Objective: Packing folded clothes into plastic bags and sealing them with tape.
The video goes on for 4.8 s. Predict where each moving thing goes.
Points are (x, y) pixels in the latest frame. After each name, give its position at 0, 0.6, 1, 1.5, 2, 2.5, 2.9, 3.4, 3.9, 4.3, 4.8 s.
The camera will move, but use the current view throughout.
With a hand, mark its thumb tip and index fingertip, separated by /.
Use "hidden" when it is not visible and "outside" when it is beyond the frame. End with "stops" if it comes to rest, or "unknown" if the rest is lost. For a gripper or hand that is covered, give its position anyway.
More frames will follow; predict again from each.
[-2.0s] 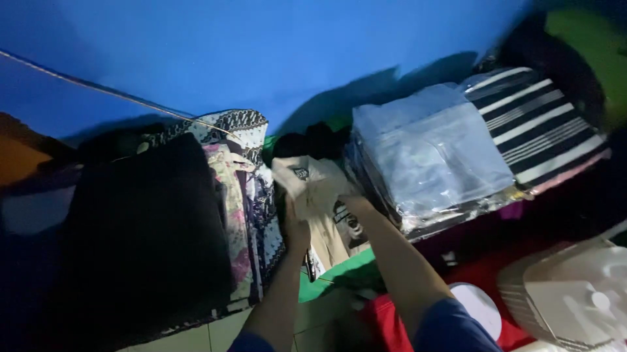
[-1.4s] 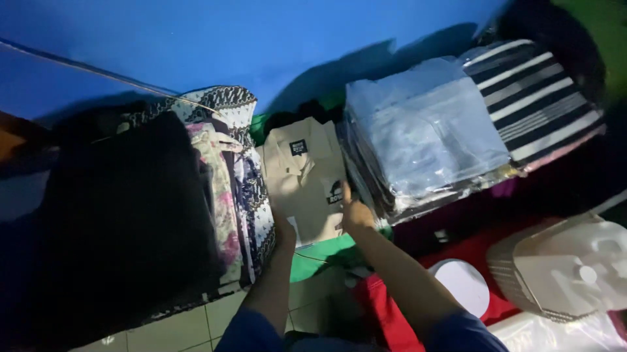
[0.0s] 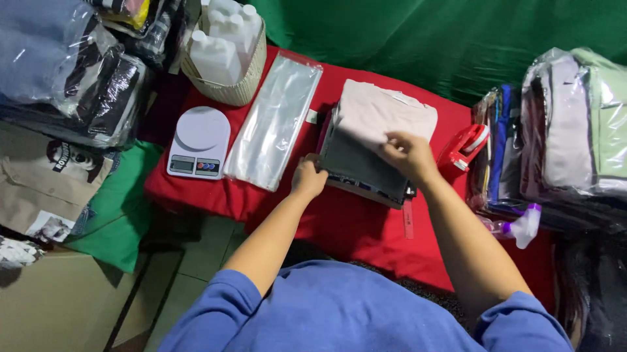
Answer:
stack of folded clothes with pale pink ELEGAN shirt: (377, 139) (382, 141) (380, 136) (379, 138) (380, 128) (385, 126) (384, 138) (380, 141) (381, 130) stops
left hand: (325, 172)/(321, 159) (316, 182)/(312, 177) (328, 167)/(325, 166) (324, 177)/(315, 168) (312, 172)/(311, 164) (338, 137)/(330, 147) (337, 144)/(332, 153) (334, 144)/(322, 155) (326, 123)/(323, 141) (324, 154)/(330, 157) (327, 159)/(337, 170)
right hand: (384, 153)/(384, 141) (371, 181)/(370, 162) (349, 181)/(358, 153) (352, 193)/(350, 157) (363, 176)/(365, 127) (381, 181)/(402, 152) (437, 185)/(403, 180) (405, 176)/(403, 182) (423, 147)/(413, 163) (430, 161)/(408, 170) (428, 153)/(412, 159)

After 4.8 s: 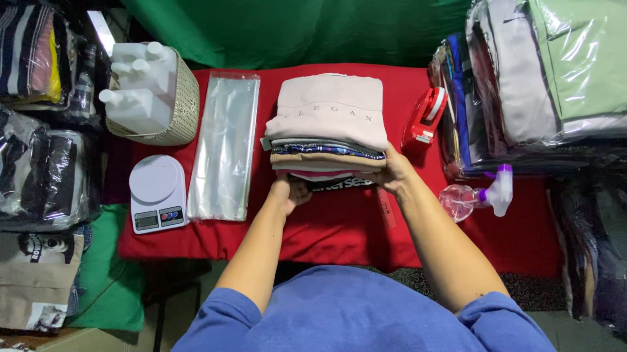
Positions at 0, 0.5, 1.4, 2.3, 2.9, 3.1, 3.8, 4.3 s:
stack of folded clothes with pale pink ELEGAN shirt: (327, 123) (331, 125) (337, 130) (340, 128) (342, 127) (344, 127) (340, 130) (356, 131)
translucent red ruler: (386, 207) (386, 207) hidden (403, 170) (418, 217) stops
red tape dispenser: (426, 117) (426, 117) (426, 117) (426, 117) (424, 108) (425, 104) (429, 116) (429, 116)
left hand: (285, 167)/(299, 174) (277, 170)/(284, 165) (308, 163)/(295, 154) (279, 134)/(282, 148) (286, 105)/(281, 123) (293, 104)/(280, 123) (294, 107)/(279, 125) (316, 123)/(306, 121)
right hand: (377, 138)/(366, 146) (378, 140)/(370, 147) (371, 158)/(374, 149) (412, 208)/(425, 187) (416, 139)/(417, 133) (420, 129)/(419, 115) (385, 103)/(387, 111) (382, 114)/(395, 118)

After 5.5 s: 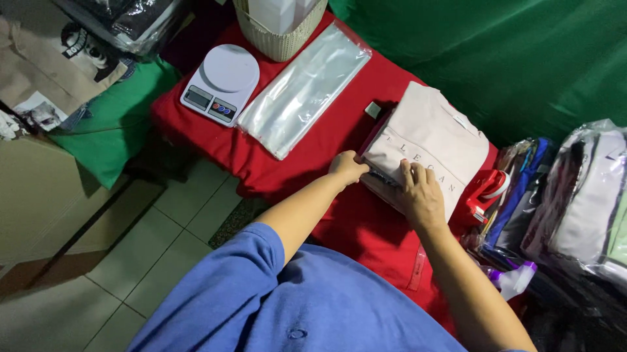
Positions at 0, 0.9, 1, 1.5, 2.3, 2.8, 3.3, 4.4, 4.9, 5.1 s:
stack of folded clothes with pale pink ELEGAN shirt: (426, 152) (429, 150) (429, 150) (429, 161) (443, 162) (444, 159) (433, 158) (438, 153) (438, 165) (438, 165)
pack of clear plastic bags: (305, 89) (305, 89) (305, 89) (305, 89) (305, 89) (305, 89) (305, 89) (305, 100) (337, 105) (335, 100)
left hand: (363, 169)/(359, 164) (362, 160)/(368, 149) (363, 161)/(366, 150) (363, 173)/(366, 162) (431, 159)/(444, 145) (447, 168)/(439, 161) (444, 147)/(453, 123) (269, 152)/(274, 141) (309, 154)/(317, 148) (307, 146)/(314, 140)
right hand: (396, 192)/(403, 162) (410, 213)/(425, 183) (421, 219)/(436, 190) (451, 224)/(455, 215) (456, 214)/(448, 216) (475, 211)/(488, 191) (456, 146)/(467, 133) (435, 196)/(452, 180) (299, 176)/(297, 167) (299, 162)/(302, 149)

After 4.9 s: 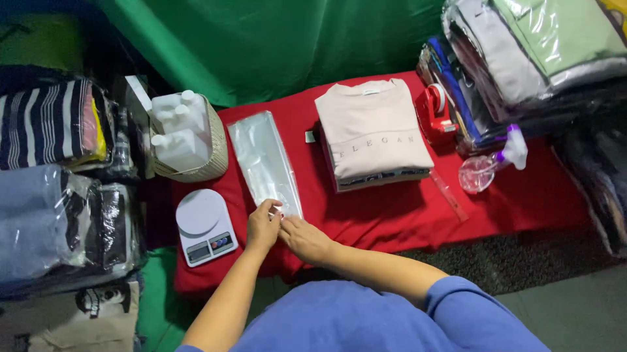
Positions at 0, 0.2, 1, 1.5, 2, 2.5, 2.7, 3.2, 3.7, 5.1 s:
pack of clear plastic bags: (265, 164) (261, 162) (256, 169) (254, 166) (248, 163) (255, 157) (251, 160) (247, 169) stops
single clear plastic bag: hidden hidden hidden hidden (200, 260) (375, 222) (351, 177) (305, 180) (292, 150) (367, 196)
left hand: (280, 216)/(281, 206) (273, 212)/(273, 203) (246, 190)/(273, 199) (263, 204)/(270, 208) (252, 208)/(253, 203) (258, 208)/(246, 205) (259, 205)/(248, 203) (304, 166)/(272, 124) (205, 60)/(211, 64) (350, 182)/(350, 156)
right hand: (287, 240)/(280, 236) (278, 230)/(271, 219) (266, 222)/(265, 218) (246, 242)/(246, 239) (199, 338)/(199, 337) (442, 167)/(432, 165) (486, 36)/(470, 24) (329, 59)/(333, 57) (346, 199)/(353, 206) (365, 183)/(359, 168)

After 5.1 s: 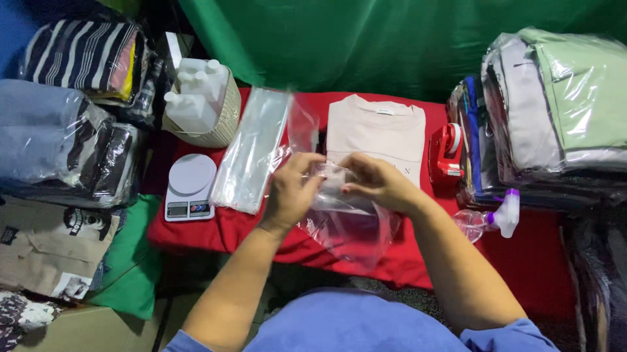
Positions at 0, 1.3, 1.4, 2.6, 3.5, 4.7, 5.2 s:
single clear plastic bag: (338, 200) (358, 191) (368, 185) (373, 262) (362, 221) (361, 203) (358, 207)
left hand: (327, 182)/(332, 157) (303, 143)/(303, 154) (318, 165)/(321, 160) (312, 226)/(317, 228) (311, 193)/(316, 185) (319, 152)/(322, 144) (319, 154)/(318, 150)
right hand: (339, 187)/(340, 172) (395, 176)/(391, 185) (425, 144)/(420, 158) (427, 228)/(420, 232) (421, 204)/(418, 192) (414, 173)/(411, 168) (407, 167)/(412, 170)

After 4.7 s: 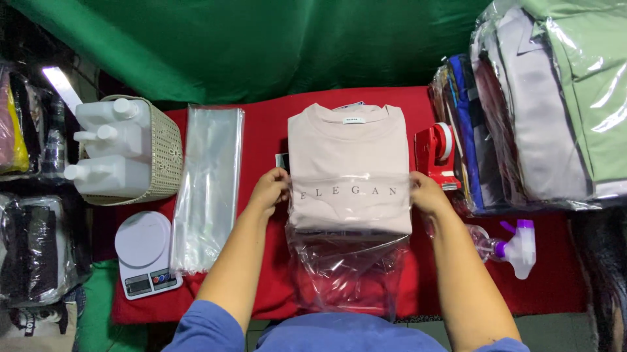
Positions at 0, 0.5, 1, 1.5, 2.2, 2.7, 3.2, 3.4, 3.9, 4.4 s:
stack of folded clothes with pale pink ELEGAN shirt: (350, 171) (345, 178) (341, 170) (345, 176) (346, 181) (345, 183) (346, 172) (346, 172) (349, 177) (346, 180)
single clear plastic bag: (348, 244) (346, 242) (340, 231) (345, 232) (344, 244) (343, 249) (346, 235) (347, 234) (351, 233) (343, 233)
left hand: (289, 189)/(290, 180) (290, 184)/(288, 177) (285, 176)/(288, 170) (288, 173)/(283, 153) (287, 190)/(297, 199) (313, 216)/(295, 201) (307, 170)/(287, 177) (287, 197)/(287, 209) (315, 170)/(309, 187) (280, 172)/(290, 181)
right hand: (404, 193)/(400, 185) (395, 182)/(401, 181) (396, 180)/(388, 180) (399, 174)/(395, 166) (399, 196)/(388, 204) (394, 224)/(392, 205) (410, 177)/(406, 169) (416, 213)/(412, 214) (396, 162)/(387, 177) (403, 189)/(400, 179)

